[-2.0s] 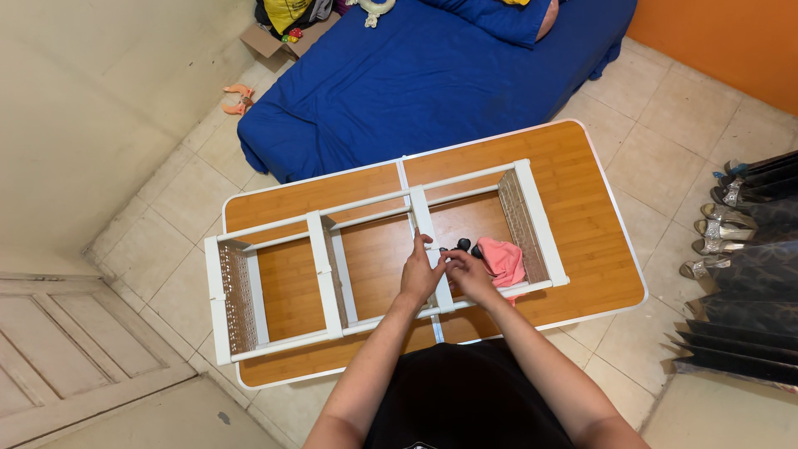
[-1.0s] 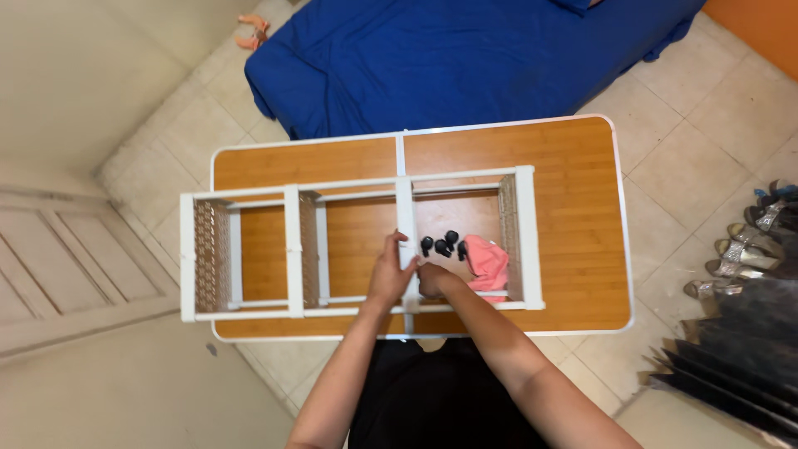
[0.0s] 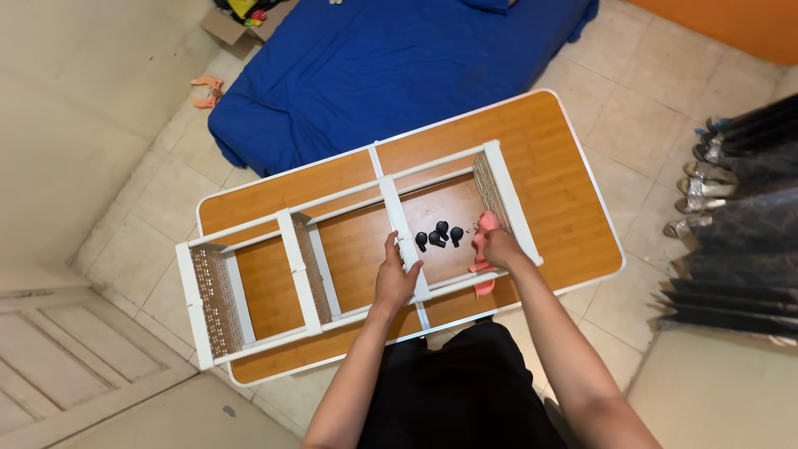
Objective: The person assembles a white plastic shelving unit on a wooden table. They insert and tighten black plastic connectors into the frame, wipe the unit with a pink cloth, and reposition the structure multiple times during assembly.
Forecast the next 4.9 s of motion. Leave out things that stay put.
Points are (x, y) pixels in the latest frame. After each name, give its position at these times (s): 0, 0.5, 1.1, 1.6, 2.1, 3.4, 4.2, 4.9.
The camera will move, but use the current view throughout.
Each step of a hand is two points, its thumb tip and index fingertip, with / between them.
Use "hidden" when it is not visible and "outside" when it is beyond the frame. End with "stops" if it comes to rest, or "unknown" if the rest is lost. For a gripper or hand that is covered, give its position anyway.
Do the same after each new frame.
pink cloth: (484, 246) (484, 243) (519, 250) stops
small white plastic clip: hidden hidden hidden hidden (468, 233) (505, 209) (505, 202) (505, 212)
left hand: (420, 263)/(393, 232) (451, 258)/(450, 234) (478, 270)/(474, 256) (475, 278)/(474, 262) (468, 255)/(461, 230) (507, 215)/(501, 205) (508, 218)/(500, 201) (512, 215)/(507, 207)
right hand: (482, 248)/(474, 241) (468, 238)/(465, 226) (487, 250)/(480, 232) (485, 238)/(485, 237) (474, 238)/(472, 231) (513, 209)/(510, 203) (508, 206)/(508, 199) (508, 210)/(508, 209)

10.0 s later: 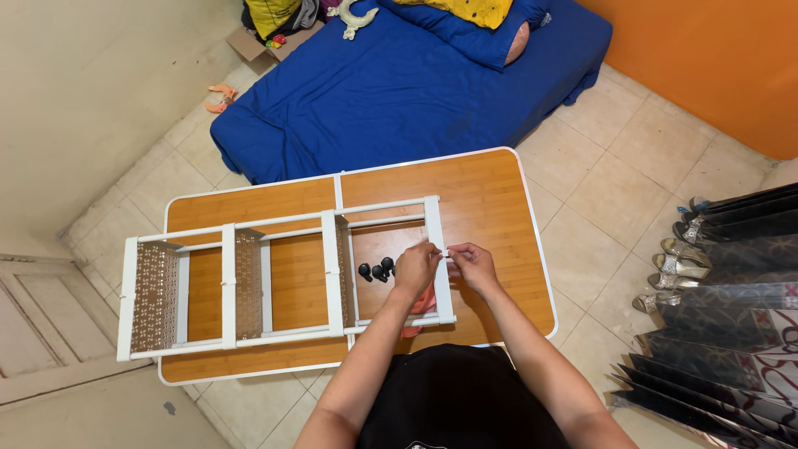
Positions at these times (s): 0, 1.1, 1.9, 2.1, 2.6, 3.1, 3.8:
left hand: (440, 256)/(438, 254) (443, 253)/(440, 254) (441, 253)/(436, 255) (440, 253)/(437, 254) (439, 258)/(437, 255) (439, 259)/(436, 246) (400, 286)/(402, 281)
right hand: (452, 252)/(448, 250) (449, 256)/(450, 251) (447, 256)/(447, 250) (447, 259)/(448, 249) (442, 266)/(448, 258) stops

